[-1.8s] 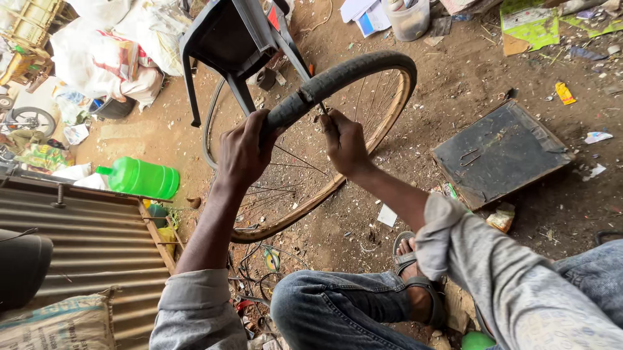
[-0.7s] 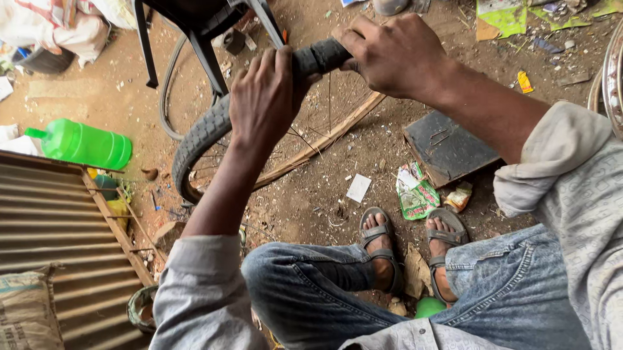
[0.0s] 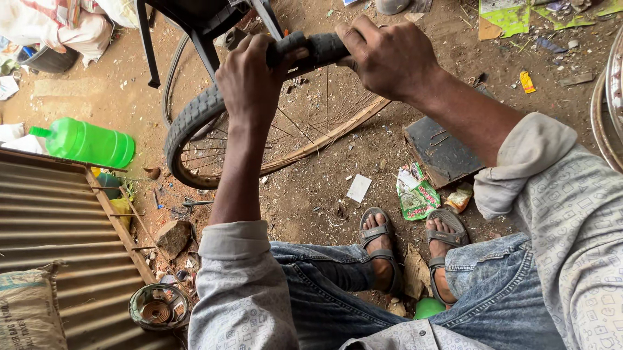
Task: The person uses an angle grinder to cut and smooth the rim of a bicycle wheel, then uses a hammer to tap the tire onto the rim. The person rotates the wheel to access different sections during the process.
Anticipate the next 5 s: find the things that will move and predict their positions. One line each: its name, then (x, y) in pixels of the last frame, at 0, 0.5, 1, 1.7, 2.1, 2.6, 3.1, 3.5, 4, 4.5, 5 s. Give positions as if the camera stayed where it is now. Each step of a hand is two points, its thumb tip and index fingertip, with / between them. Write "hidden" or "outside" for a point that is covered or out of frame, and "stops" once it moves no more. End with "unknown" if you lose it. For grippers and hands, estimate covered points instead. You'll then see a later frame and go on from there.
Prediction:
rusty bicycle wheel with black tire: (287, 112) (291, 100) (289, 100) (294, 98) (300, 99) (321, 98) (322, 103) (322, 98) (323, 97) (326, 107) (319, 108)
screwdriver with dark handle: hidden (378, 47) (356, 50) (347, 57) (362, 47) (376, 51) (389, 54) (389, 48) (377, 62) (383, 39) (381, 44)
left hand: (288, 52)/(271, 47) (329, 30)/(301, 27) (317, 16)/(292, 19) (330, 31)/(298, 10) (331, 44)/(305, 16) (357, 45)/(337, 40) (357, 35)/(340, 27) (357, 37)/(336, 23) (356, 37)/(339, 31) (354, 31)/(336, 32) (345, 27)/(331, 38)
right hand: (347, 54)/(347, 27) (385, 49)/(393, 29) (370, 69)/(362, 44) (331, 53)/(339, 45) (345, 46)/(357, 37) (397, 30)/(398, 24) (380, 63)/(386, 54) (375, 56)/(385, 53) (360, 58)/(374, 47) (391, 35)/(395, 25) (390, 50)/(386, 40)

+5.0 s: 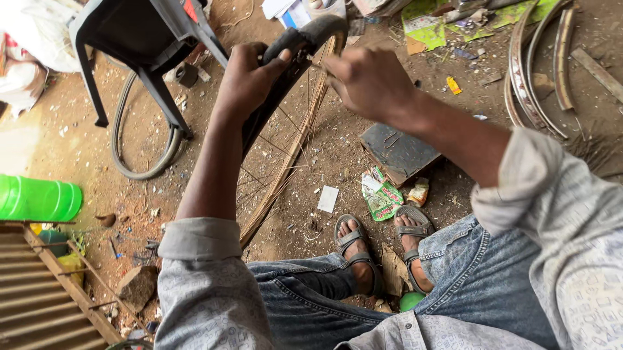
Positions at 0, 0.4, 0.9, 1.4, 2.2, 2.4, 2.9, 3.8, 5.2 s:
rusty bicycle wheel with black tire: (278, 131) (284, 133) (279, 155) (290, 167) (298, 154) (296, 159) (312, 179) (316, 185) (271, 136)
screwdriver with dark handle: (323, 67) (324, 75) hidden hidden (384, 89) (387, 95) (403, 117) (428, 186) (357, 67)
left hand: (289, 56)/(279, 68) (300, 67)/(289, 68) (319, 117)/(301, 93) (327, 120)/(317, 96) (324, 110)/(314, 97) (330, 116)/(313, 104) (367, 163)/(347, 139) (374, 217)/(366, 196) (314, 83)/(302, 69)
right hand: (332, 70)/(327, 63) (315, 81)/(322, 70) (341, 101)/(352, 88) (338, 79)/(353, 64) (380, 104)/(385, 81) (386, 103)/(393, 91) (395, 132)/(372, 93) (422, 189)/(400, 159) (360, 80)/(359, 69)

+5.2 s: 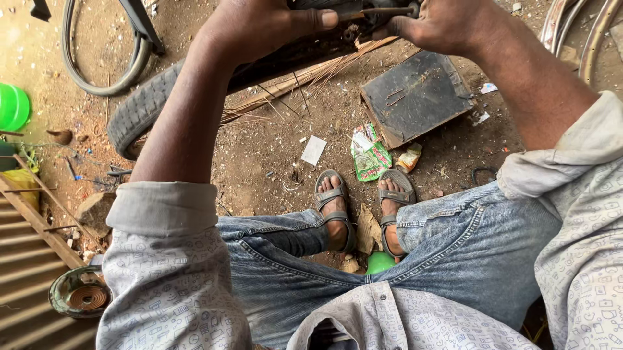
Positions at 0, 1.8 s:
rusty bicycle wheel with black tire: (263, 78) (399, 95)
left hand: (332, 21)/outside (480, 99)/(465, 62)
right hand: (384, 31)/(387, 15) (556, 1)/(570, 5)

